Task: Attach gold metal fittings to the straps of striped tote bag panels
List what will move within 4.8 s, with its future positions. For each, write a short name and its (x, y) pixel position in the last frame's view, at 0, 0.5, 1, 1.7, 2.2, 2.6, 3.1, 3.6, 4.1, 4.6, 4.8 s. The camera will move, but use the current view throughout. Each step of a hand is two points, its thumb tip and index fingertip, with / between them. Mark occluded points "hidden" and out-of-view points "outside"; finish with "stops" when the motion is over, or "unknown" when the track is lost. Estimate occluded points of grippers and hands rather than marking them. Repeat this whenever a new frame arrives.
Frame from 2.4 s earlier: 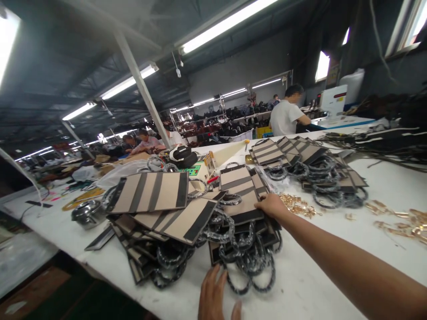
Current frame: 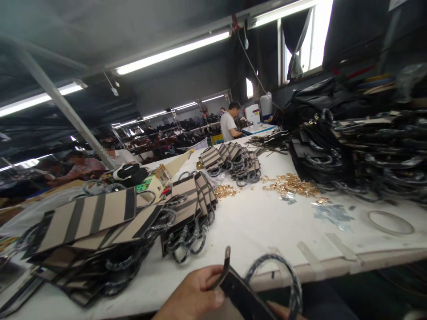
striped tote bag panel: (242, 304) outside outside outside outside (239, 304) (243, 295) outside outside stops
dark-handled hand tool: hidden hidden hidden hidden hidden hidden (314, 211) (337, 213) (339, 214) (321, 215) (282, 230)
left hand: (228, 302)/(235, 279) (255, 267)/(254, 245) (257, 276)/(260, 261) (260, 282)/(256, 257) (261, 280)/(256, 258) (256, 275)/(256, 256) (254, 275)/(253, 254) (259, 281)/(256, 258) (262, 285)/(257, 260) stops

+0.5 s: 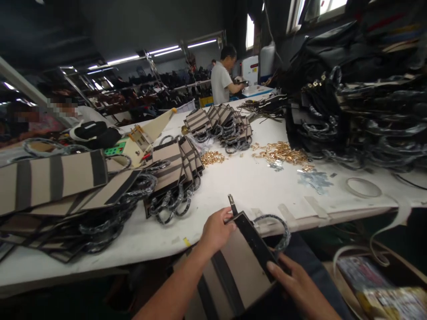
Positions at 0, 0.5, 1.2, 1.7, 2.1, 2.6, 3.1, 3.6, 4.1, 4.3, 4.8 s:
striped tote bag panel: (225, 274) (222, 271) (219, 273) (220, 267) (218, 256) (222, 248) (219, 270) (220, 274) (220, 274) (219, 272) (211, 264)
dark-handled hand tool: hidden hidden hidden hidden hidden (297, 177) (317, 179) (319, 180) (304, 181) (266, 195) (232, 210)
left hand: (235, 226)/(236, 208) (236, 233)/(240, 221) (239, 238)/(237, 218) (239, 236)/(236, 219) (235, 233)/(236, 217) (233, 233)/(234, 216) (238, 237)/(236, 219) (240, 240)/(237, 220) (240, 241)/(237, 220) (240, 240)/(236, 221) (233, 236)/(232, 217)
right hand: (267, 260)/(260, 252) (275, 249)/(276, 258) (248, 225)/(242, 215) (248, 228)/(240, 215) (247, 227)/(238, 213) (291, 180)/(289, 178) (307, 183)/(309, 184) (311, 186)/(312, 187) (294, 186)/(295, 189) (257, 204)/(258, 204) (236, 218)/(230, 219)

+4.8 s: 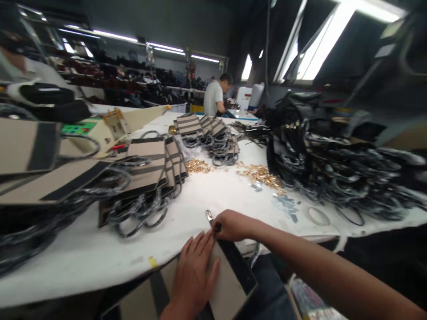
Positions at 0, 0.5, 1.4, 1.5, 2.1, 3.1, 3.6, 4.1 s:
striped tote bag panel: (187, 292) (211, 262) (192, 308) (191, 308) (193, 281) (194, 299) (192, 306) (191, 304)
dark-handled hand tool: (218, 227) (218, 223) (221, 230) (220, 230) (233, 207) (265, 211) (245, 252) (242, 254)
small silver backing plate: hidden hidden hidden hidden hidden (252, 216) (235, 257) hidden
left hand: (215, 256)/(218, 234) (215, 251)/(217, 233) (220, 263)/(220, 237) (220, 263)/(219, 238) (217, 237)/(220, 239) (222, 240)/(223, 242) stops
right hand: (222, 236)/(215, 237) (219, 233)/(213, 231) (224, 234)/(217, 239) (224, 234)/(217, 237) (228, 213)/(227, 214) (253, 217)/(250, 210) (238, 258)/(234, 255) (238, 259)/(233, 251)

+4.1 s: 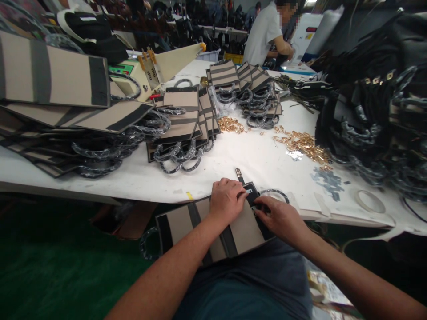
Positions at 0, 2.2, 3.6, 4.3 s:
striped tote bag panel: (213, 229) (223, 233) (224, 235) (224, 231)
dark-handled hand tool: (263, 208) (258, 178) (266, 176) (268, 180)
left hand: (246, 194)/(246, 195) (243, 191)/(236, 191) (243, 189)/(238, 192) (270, 249)/(266, 215)
right hand: (258, 211)/(254, 204) (243, 172)/(249, 191) (264, 160)/(269, 177) (260, 165)/(264, 179)

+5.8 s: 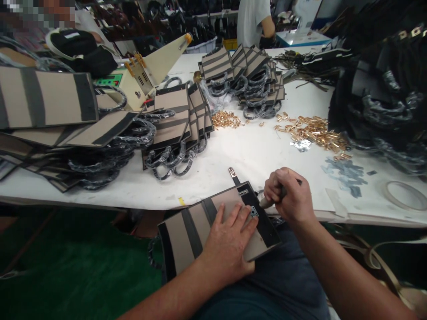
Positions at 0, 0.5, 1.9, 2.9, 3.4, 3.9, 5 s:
striped tote bag panel: (217, 236) (216, 232) (213, 233) (213, 234) (212, 236) (206, 235) (209, 239)
dark-handled hand tool: (277, 193) (274, 195) (265, 200) (261, 201) (254, 203) (236, 228) (288, 256)
right hand: (275, 170)/(280, 187) (271, 173)/(276, 189) (278, 174)/(279, 190) (269, 176)/(272, 192) (238, 192)/(248, 211) (221, 220)/(230, 233) (276, 230)/(282, 251)

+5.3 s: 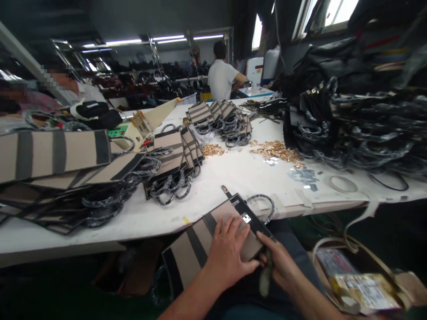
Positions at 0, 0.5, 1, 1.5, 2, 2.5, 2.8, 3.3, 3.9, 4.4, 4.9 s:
striped tote bag panel: (217, 249) (303, 289) (323, 258) (273, 230) (271, 216) (267, 212) (266, 218) (264, 217) (271, 220) (284, 223) (282, 221)
dark-handled hand tool: (266, 271) (284, 245) (312, 207) (233, 196) (242, 200) (238, 201) (231, 197) (227, 205) (254, 201) (247, 207) (251, 200)
small silver backing plate: (236, 202) (235, 216) (235, 232) (235, 249) (234, 238) (233, 235) (232, 238) (233, 239) (233, 241) (236, 242) (235, 237)
small silver backing plate: (246, 218) (242, 221) (238, 224) (234, 227) (233, 218) (232, 216) (231, 218) (231, 219) (232, 220) (234, 221) (233, 214)
left hand: (257, 263)/(250, 226) (299, 239)/(305, 153) (275, 273)/(278, 264) (233, 228)/(238, 231) (234, 218)/(237, 221) (232, 216)/(236, 221) (231, 217)/(236, 221) (230, 219)/(235, 221) (233, 221)/(238, 223) (222, 237)/(220, 235) (234, 217)/(232, 197)

